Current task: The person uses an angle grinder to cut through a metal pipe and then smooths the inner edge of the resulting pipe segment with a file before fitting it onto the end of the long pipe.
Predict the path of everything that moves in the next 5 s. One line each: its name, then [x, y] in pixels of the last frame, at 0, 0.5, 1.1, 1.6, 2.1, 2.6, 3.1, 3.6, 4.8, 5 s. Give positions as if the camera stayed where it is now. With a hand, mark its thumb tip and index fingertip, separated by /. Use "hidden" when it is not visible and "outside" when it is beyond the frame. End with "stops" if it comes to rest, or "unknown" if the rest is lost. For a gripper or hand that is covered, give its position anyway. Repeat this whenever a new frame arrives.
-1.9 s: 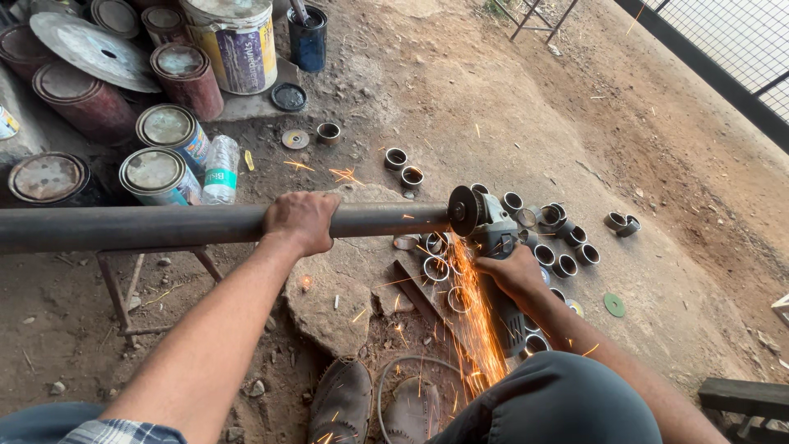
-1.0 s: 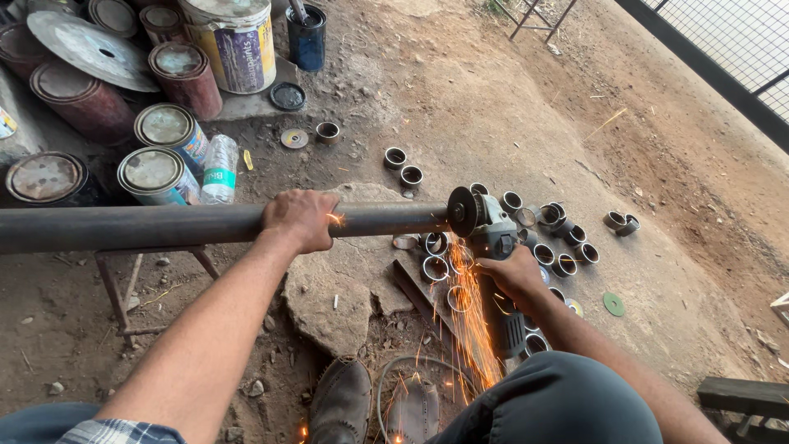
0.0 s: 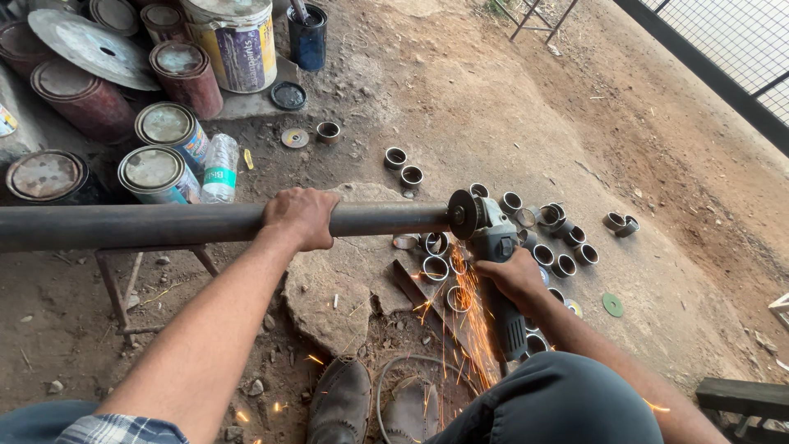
left hand: [320, 234]/[324, 216] [321, 240]/[325, 216] [322, 244]/[325, 217] [323, 244]/[325, 219] [324, 246]/[326, 219] [323, 248]/[327, 220] [322, 248]/[327, 219] [320, 249]/[327, 218] [326, 244]/[330, 208] [323, 217]/[334, 200]

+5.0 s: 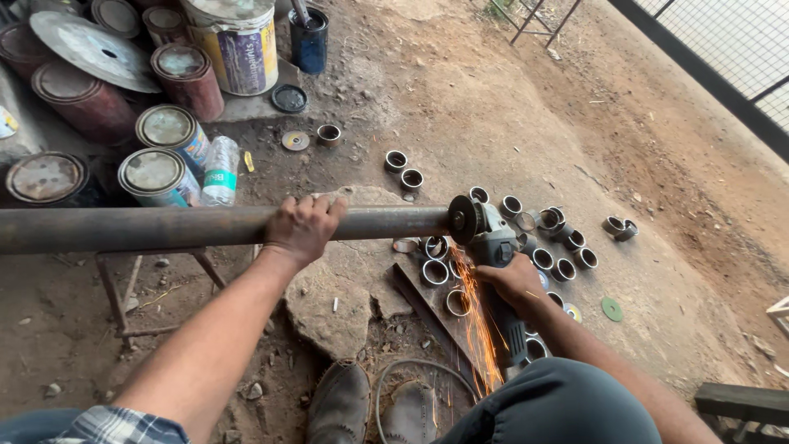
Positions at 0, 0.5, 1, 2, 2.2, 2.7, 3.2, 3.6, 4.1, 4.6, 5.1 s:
left hand: [328, 216]/[339, 200] [317, 220]/[332, 207] [319, 224]/[332, 209] [317, 228]/[333, 212] [316, 228]/[332, 211] [316, 230]/[332, 212] [318, 234]/[331, 213] [320, 237]/[331, 215] stops

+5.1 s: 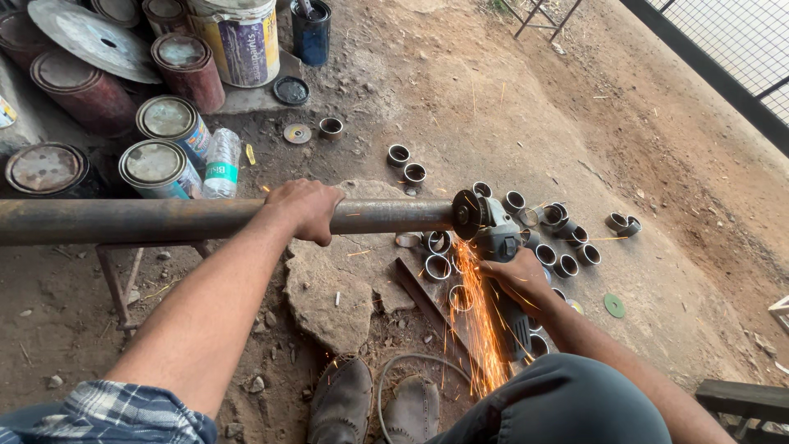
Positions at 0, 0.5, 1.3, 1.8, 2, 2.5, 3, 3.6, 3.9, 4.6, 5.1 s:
left hand: [319, 239]/[332, 212] [321, 244]/[332, 213] [323, 243]/[333, 214] [313, 217]/[327, 206] [314, 228]/[327, 208] [313, 224]/[327, 211] [314, 226]/[325, 212] [312, 229]/[322, 215] [316, 234]/[324, 213] [318, 238]/[327, 212] [320, 241]/[327, 212]

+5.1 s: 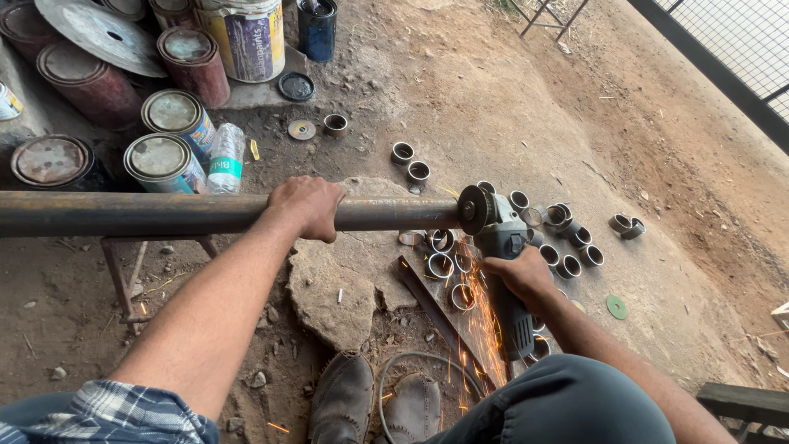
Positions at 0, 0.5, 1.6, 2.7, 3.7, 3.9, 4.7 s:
angle grinder: [504, 264] [503, 268] [497, 287] [559, 283] [552, 275] [554, 274] [596, 378]
long metal pipe: [234, 213] [233, 214] [233, 215] [235, 217] [253, 211] [253, 211] [304, 212]
left hand: [325, 235]/[332, 207] [324, 233]/[331, 207] [325, 235]/[331, 206] [321, 233]/[335, 199] [536, 363]/[507, 333] [539, 373]/[507, 334] [331, 242]/[328, 181]
right hand: [485, 268]/[496, 272] [487, 273]/[499, 272] [476, 287]/[494, 284] [596, 269]/[550, 273] [521, 292]/[517, 290] [522, 286]/[518, 290] [577, 397]/[588, 405]

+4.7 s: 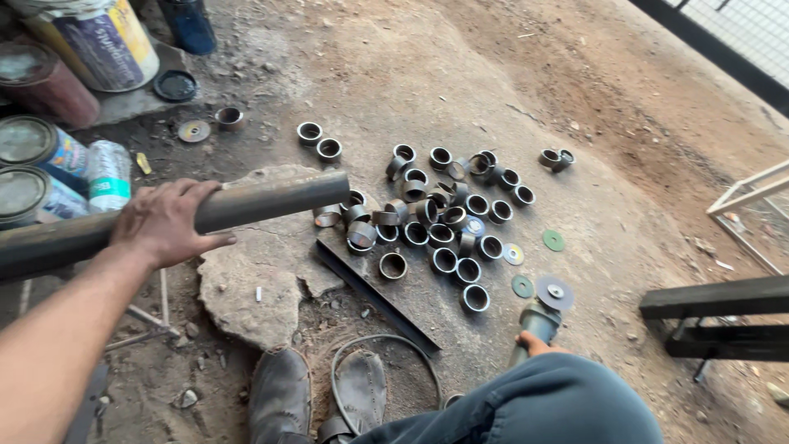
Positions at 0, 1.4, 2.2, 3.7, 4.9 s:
angle grinder: [540, 321] hidden [556, 307] stops
long metal pipe: [173, 222] [153, 221] [150, 228] [173, 222] [166, 223]
left hand: [229, 246]/[214, 183] [209, 240]/[206, 207] [208, 240]/[205, 205] [210, 242]/[205, 198] [212, 244]/[202, 198]
right hand: [526, 342]/[539, 347] [423, 202]/[432, 193] [412, 236]/[409, 225] [432, 222]/[437, 221] [420, 219]/[426, 212]

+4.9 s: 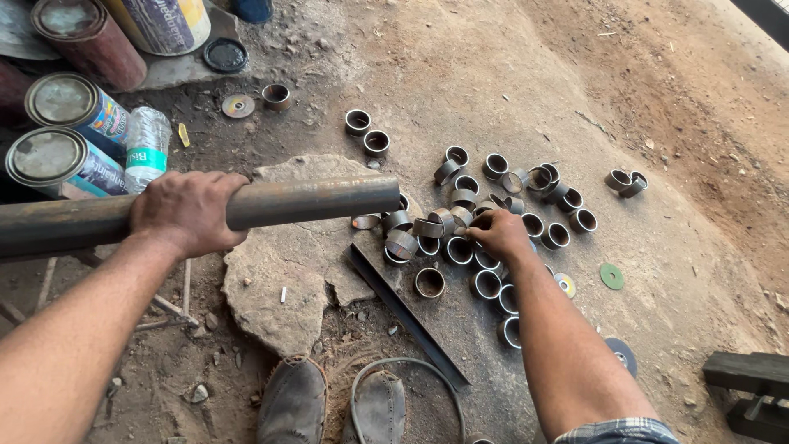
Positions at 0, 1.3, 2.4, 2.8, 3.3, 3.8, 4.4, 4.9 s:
right hand: [466, 233]/[473, 225] [414, 264]/[416, 236] [502, 242]/[509, 232] [510, 241]/[524, 234] [479, 258]/[489, 230] [514, 234]/[508, 228] [535, 241]/[529, 234] [536, 242]/[531, 235]

